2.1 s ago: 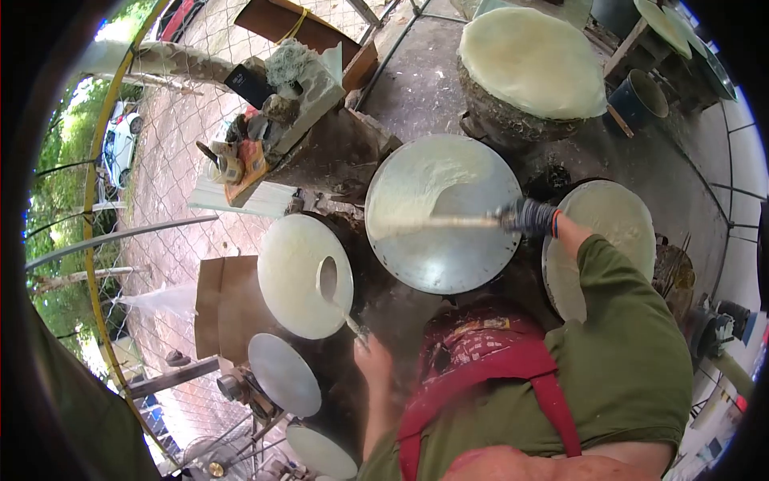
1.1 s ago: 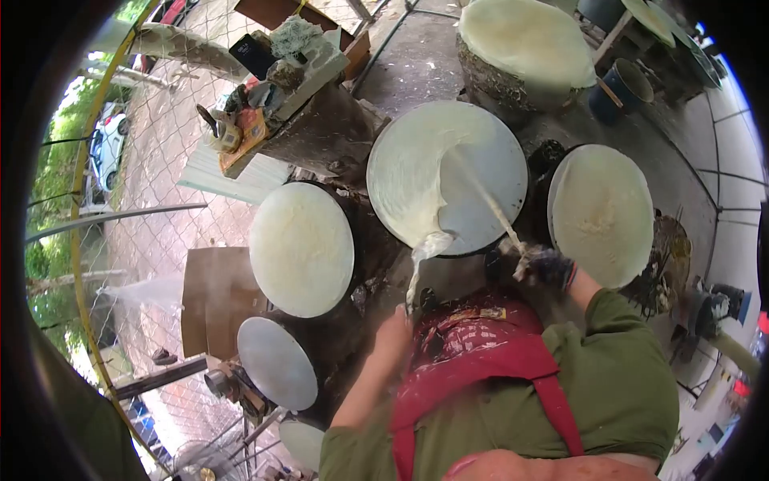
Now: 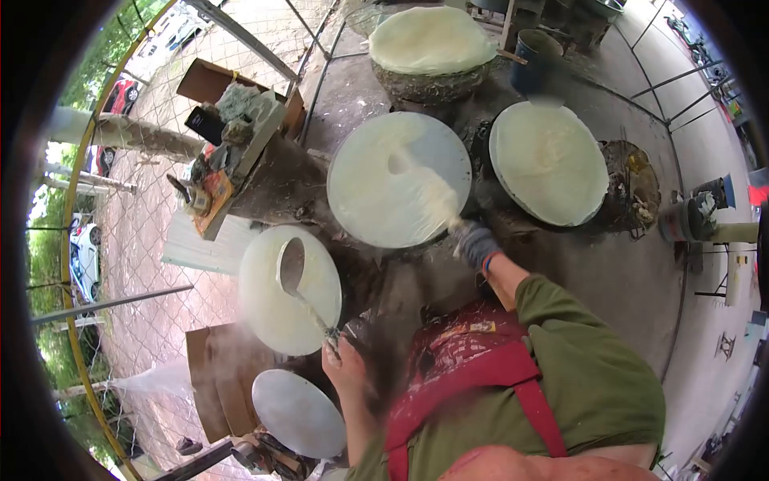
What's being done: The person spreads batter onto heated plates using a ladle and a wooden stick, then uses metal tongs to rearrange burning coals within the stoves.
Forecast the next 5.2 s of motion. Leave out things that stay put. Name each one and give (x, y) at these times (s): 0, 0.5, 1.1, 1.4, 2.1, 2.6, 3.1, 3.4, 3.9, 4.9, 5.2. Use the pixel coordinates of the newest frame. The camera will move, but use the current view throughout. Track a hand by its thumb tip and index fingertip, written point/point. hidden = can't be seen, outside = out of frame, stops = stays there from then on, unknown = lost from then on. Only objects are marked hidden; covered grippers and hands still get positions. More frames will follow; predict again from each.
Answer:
metal ladle: (302, 299) (346, 278) (361, 247) (348, 276) (350, 259) (361, 212) (380, 203) (374, 211) (405, 138) (409, 194) (358, 198)
long flat wooden stick: (442, 207) (466, 217) (445, 137) (415, 110) (465, 194) (477, 179) (445, 229) (427, 239) (458, 173) (459, 235) (476, 225)
left hand: (338, 340)/(343, 337) (392, 321)/(393, 318) (404, 291)/(407, 291) (395, 316)/(397, 318) (384, 295)/(391, 296) (386, 244)/(393, 245) (393, 211)/(400, 216) (384, 213)/(393, 215) (416, 145)/(418, 146) (420, 205)/(424, 208) (345, 233)/(361, 231)
right hand: (454, 233)/(460, 232) (487, 222)/(488, 218) (455, 142)/(462, 132) (420, 117)/(420, 109) (488, 218)/(485, 210) (501, 205)/(487, 192) (469, 258)/(467, 247) (449, 265)/(448, 267) (479, 212)/(471, 190) (470, 263)/(470, 253) (484, 264)/(483, 250)

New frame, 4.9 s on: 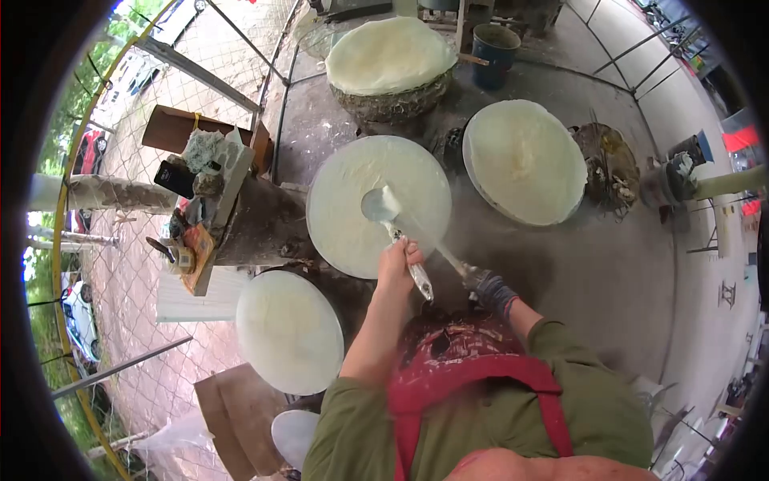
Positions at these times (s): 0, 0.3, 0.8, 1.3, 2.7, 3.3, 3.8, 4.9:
metal ladle: (392, 228) (343, 246) (395, 247) (392, 259) (530, 461) (606, 445) (623, 414) (620, 474)
long flat wooden stick: (447, 254) (463, 244) (605, 161) (573, 95) (367, 192) (576, 431) (613, 408) (599, 353)
round cooked batter sheet: (524, 161) (524, 161) (524, 161) (537, 148) (392, 55) stops
left hand: (405, 237)/(410, 240) (337, 282)/(352, 279) (383, 291)/(404, 283) (387, 307)/(409, 297) (561, 454)/(559, 446) (617, 437)/(620, 434) (629, 411)/(632, 403) (633, 462)/(636, 451)
right hand: (462, 280)/(461, 270) (477, 282)/(474, 267) (590, 181)/(602, 175) (582, 135)/(586, 128) (434, 193)/(423, 180) (597, 410)/(586, 418) (627, 390)/(616, 397) (632, 329)/(620, 326)

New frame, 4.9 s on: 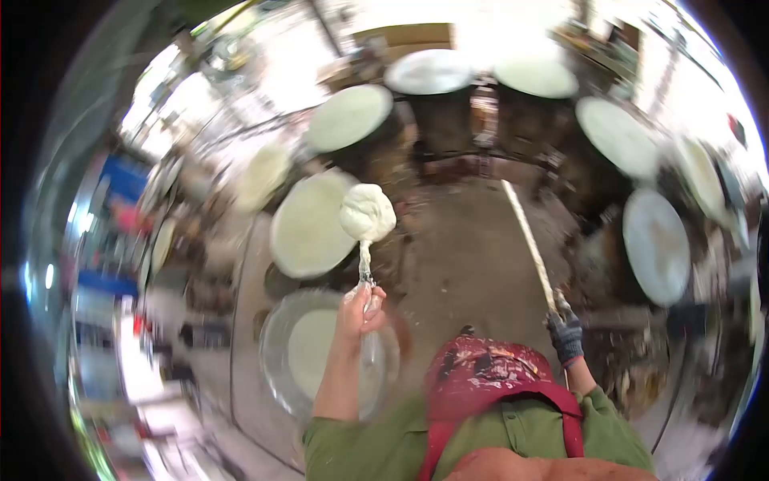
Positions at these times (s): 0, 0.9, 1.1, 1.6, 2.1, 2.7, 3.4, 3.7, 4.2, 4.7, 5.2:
metal ladle: (364, 253) (690, 259) (679, 236) (672, 188) (649, 170) (646, 176) (623, 178) (625, 178) (637, 204) (635, 177) (577, 142)
long flat wooden stick: (537, 262) (679, 299) (672, 294) (666, 258) (673, 282) (667, 250) (661, 258) (667, 259) (665, 263) (646, 237) (637, 270)
left hand: (366, 286)/(382, 297) (688, 265)/(683, 272) (671, 252)/(666, 246) (659, 194)/(656, 195) (639, 185)/(636, 187) (641, 195)/(639, 198) (619, 197)/(616, 199) (617, 194)/(613, 195) (623, 212)/(619, 207) (621, 193)/(621, 192) (566, 166)/(566, 167)
right hand: (551, 317)/(555, 300) (668, 317)/(665, 322) (658, 304)/(656, 309) (660, 272)/(657, 278) (661, 279)/(660, 282) (669, 274)/(668, 272) (668, 284)/(667, 281) (673, 280)/(671, 278) (672, 286)/(668, 288) (637, 247)/(630, 244) (629, 265)/(619, 269)

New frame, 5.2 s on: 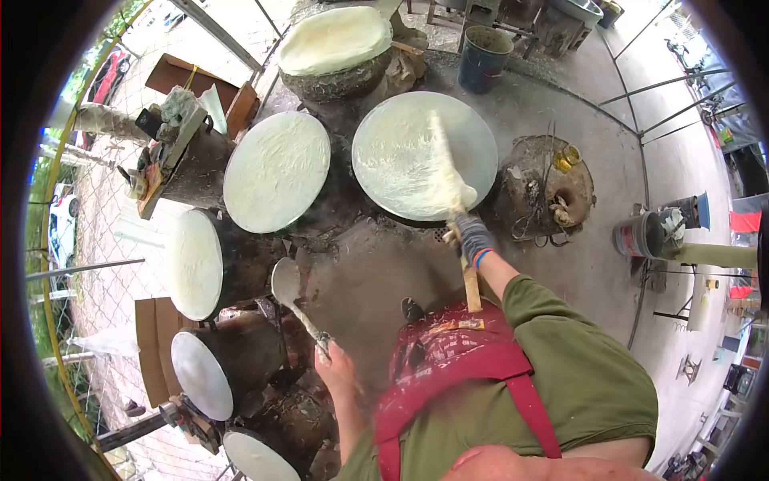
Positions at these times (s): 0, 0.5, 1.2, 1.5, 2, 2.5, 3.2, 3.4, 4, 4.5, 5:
metal ladle: (298, 313) (369, 292) (407, 277) (419, 258) (442, 125) (443, 162) (314, 315) (253, 399) (170, 418) (174, 380) (182, 439)
long flat wooden stick: (455, 204) (469, 214) (477, 120) (510, 159) (502, 172) (476, 200) (434, 213) (345, 263) (205, 360) (185, 344) (195, 370)
left hand: (334, 342)/(336, 342) (407, 320)/(409, 318) (447, 306)/(449, 307) (459, 291)/(462, 292) (451, 149)/(453, 157) (453, 172)/(459, 175) (322, 350)/(335, 341) (271, 419)/(275, 412) (177, 420)/(180, 416) (183, 378)/(186, 383) (195, 438)/(196, 436)
right hand: (449, 220)/(449, 229) (493, 215)/(496, 213) (494, 131)/(496, 125) (515, 169)/(513, 158) (521, 189)/(516, 185) (487, 215)/(483, 223) (474, 245)/(468, 232) (403, 273)/(394, 260) (225, 362)/(221, 350) (196, 346)/(197, 338) (203, 373)/(206, 368)

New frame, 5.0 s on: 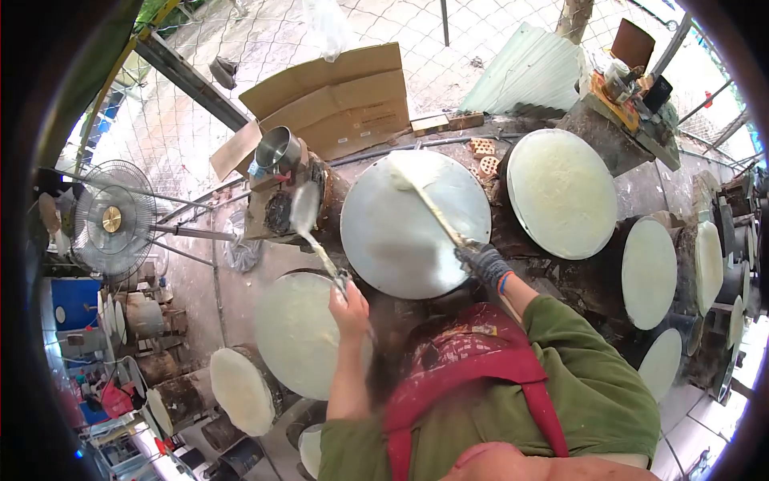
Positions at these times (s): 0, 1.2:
metal ladle: (316, 245) (342, 323)
long flat wooden stick: (449, 230) (431, 221)
left hand: (350, 283)/(352, 281) (380, 341)/(384, 343)
right hand: (462, 253)/(463, 250) (464, 217)/(457, 212)

